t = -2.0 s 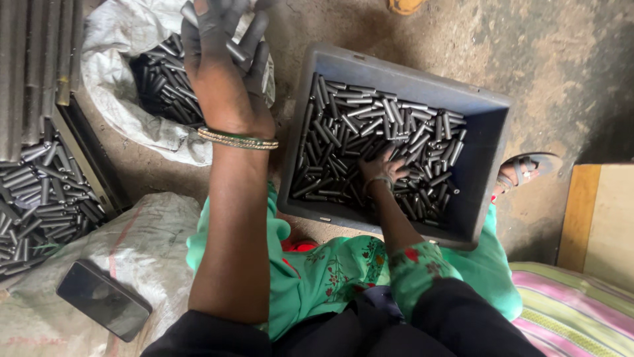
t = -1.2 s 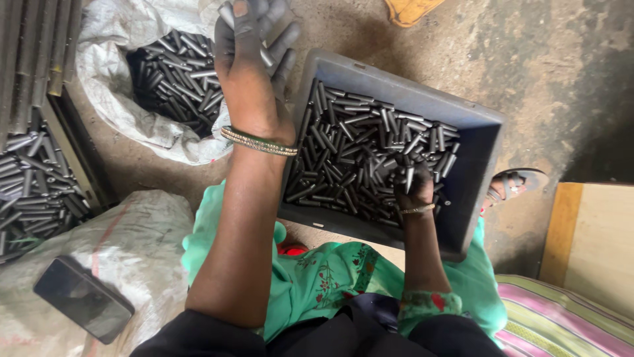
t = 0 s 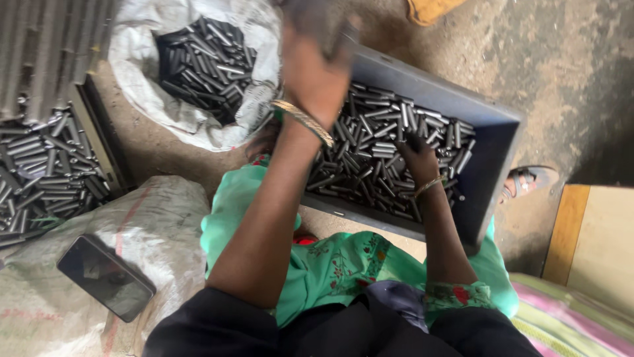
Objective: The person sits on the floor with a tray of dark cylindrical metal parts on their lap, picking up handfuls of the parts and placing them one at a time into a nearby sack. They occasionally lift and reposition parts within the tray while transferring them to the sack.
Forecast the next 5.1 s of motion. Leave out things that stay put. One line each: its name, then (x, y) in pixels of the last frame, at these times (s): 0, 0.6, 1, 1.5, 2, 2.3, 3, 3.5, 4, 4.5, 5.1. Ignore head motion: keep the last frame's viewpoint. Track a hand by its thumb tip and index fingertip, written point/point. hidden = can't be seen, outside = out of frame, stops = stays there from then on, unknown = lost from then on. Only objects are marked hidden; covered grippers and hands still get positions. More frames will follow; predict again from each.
handful of metal cylinders: hidden hidden hidden hidden (401, 171) (422, 185) (449, 223) (439, 161) (419, 106) hidden hidden
left hand: (357, 25)/outside (345, 197)/(338, 165) (346, 208)/(340, 174) (345, 195)/(351, 178) (343, 169)/(345, 166) (337, 162)/(337, 156) (352, 161)/(352, 153) (370, 84)/(372, 73) (345, 11)/outside (360, 160)/(354, 139) (328, 179)/(327, 156)
right hand: (394, 141)/(402, 133) (351, 169)/(379, 152) (350, 185)/(356, 176) (355, 188)/(373, 172) (402, 180)/(402, 164) (455, 182)/(433, 163) (493, 233)/(460, 200) (466, 143)/(438, 134) (420, 97)/(407, 80) (384, 177)/(399, 157) (332, 176)/(366, 146)

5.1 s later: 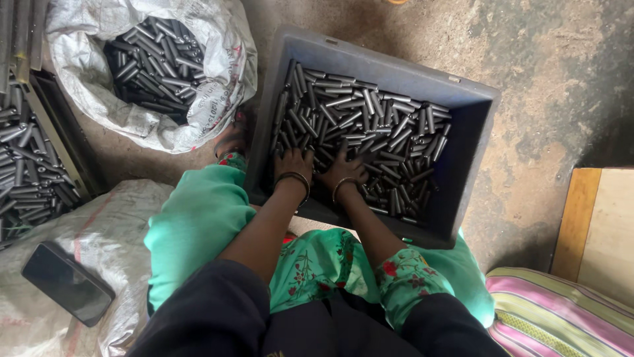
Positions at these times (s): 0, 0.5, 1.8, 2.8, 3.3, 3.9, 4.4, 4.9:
handful of metal cylinders: hidden hidden hidden hidden hidden hidden (395, 140) (387, 157)
left hand: (309, 175)/(307, 151) (305, 172)/(312, 157) (388, 69)/(390, 31) outside (265, 12)/(273, 9) (309, 4)/outside (364, 37)/(362, 32) (382, 68)/(378, 65)
right hand: (314, 172)/(348, 139) (340, 168)/(354, 143) (392, 116)/(368, 109) (316, 169)/(333, 132) (327, 173)/(337, 149) (322, 169)/(323, 161) (382, 157)/(384, 143) (434, 138)/(390, 123)

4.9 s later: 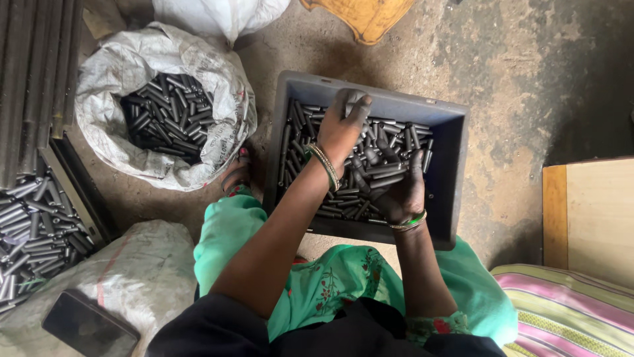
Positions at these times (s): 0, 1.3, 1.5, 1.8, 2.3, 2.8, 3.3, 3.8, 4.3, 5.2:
left hand: (369, 99)/(365, 97) outside outside (337, 40)/(312, 17) (356, 73)/(330, 47) (339, 92)/(333, 71) (352, 96)/(343, 77) (395, 136)/(380, 136) (381, 137)/(380, 139) (300, 49)/(246, 27)
right hand: (421, 152)/(381, 144) (268, 68)/(260, 53) (276, 55)/(267, 40) (370, 162)/(377, 149) (303, 198)/(315, 182) (304, 214)/(310, 182) (334, 203)/(326, 186) (449, 150)/(406, 138) (475, 161)/(427, 130) (299, 108)/(291, 101)

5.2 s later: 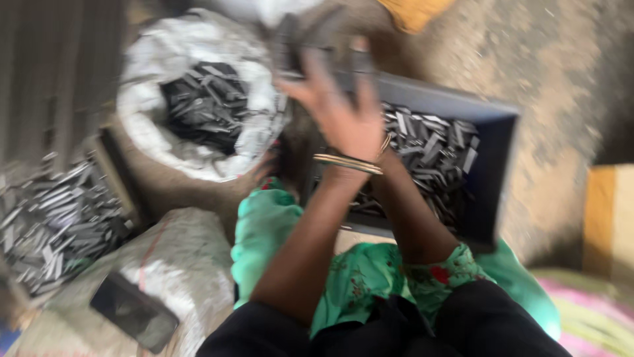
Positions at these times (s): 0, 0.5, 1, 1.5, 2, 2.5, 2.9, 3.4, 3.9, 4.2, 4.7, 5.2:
handful of metal cylinders: hidden hidden hidden hidden (418, 164) (463, 173) hidden hidden hidden hidden hidden hidden
left hand: (360, 48)/(303, 23) (424, 137)/(409, 99) (350, 216)/(331, 174) (349, 216)/(333, 187) (365, 198)/(351, 198) (423, 147)/(419, 133) (454, 168)/(450, 145) (452, 144)/(457, 122) (418, 114)/(403, 85) (421, 118)/(410, 91) (420, 118)/(405, 88) (430, 127)/(415, 104)
right hand: (334, 104)/(324, 95) (392, 206)/(414, 170) (352, 190)/(377, 159) (359, 180)/(361, 161) (416, 168)/(429, 149) (525, 171)/(486, 142) (485, 140)/(448, 120) (363, 79)/(339, 72) (392, 202)/(407, 175) (373, 207)/(406, 169) (366, 207)/(381, 174) (397, 166)/(399, 160)

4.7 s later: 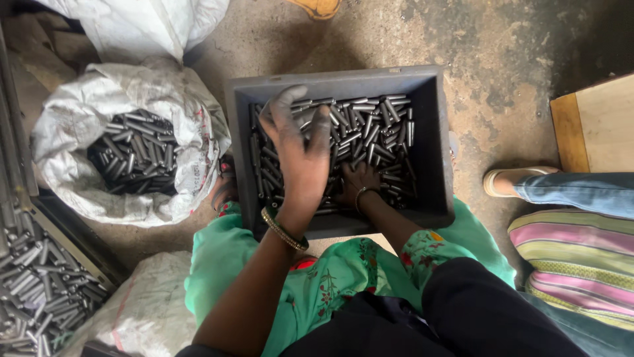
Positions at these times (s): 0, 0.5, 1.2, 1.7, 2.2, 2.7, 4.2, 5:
metal cylinder: hidden hidden (358, 111) (286, 93) (155, 61) (202, 101) (225, 94) (236, 86)
left hand: (323, 111)/(298, 87) (345, 114)/(325, 96) (366, 111)/(347, 93) (338, 88)/(332, 91) (159, 72)/(152, 52) (192, 80)/(187, 75) (226, 89)/(226, 82) (243, 82)/(240, 73)
right hand: (335, 201)/(343, 164) (350, 154)/(354, 146) (422, 114)/(381, 107) (400, 107)/(357, 110) (223, 72)/(208, 74) (344, 172)/(368, 141) (326, 176)/(329, 159) (385, 117)/(337, 108)

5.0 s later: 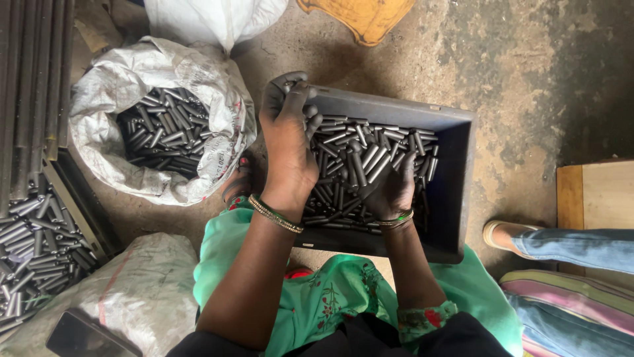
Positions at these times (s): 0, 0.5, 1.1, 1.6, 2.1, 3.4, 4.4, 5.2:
metal cylinder: (294, 91) (233, 76) (235, 83) (259, 87) (269, 84) (299, 89) (331, 94) hidden
handful of metal cylinders: hidden hidden hidden hidden hidden (354, 184) (387, 156) hidden
left hand: (303, 89)/(301, 80) (252, 80)/(247, 71) (250, 76)/(247, 67) (271, 84)/(270, 79) (284, 79)/(281, 74) (312, 81)/(310, 74) (341, 92)/(342, 87) (289, 69)/(258, 41)
right hand: (419, 151)/(372, 132) (247, 107)/(228, 97) (358, 148)/(380, 123) (343, 157)/(361, 132) (351, 194)/(371, 172) (341, 193)/(346, 174) (443, 130)/(389, 118) (333, 86)/(319, 83)

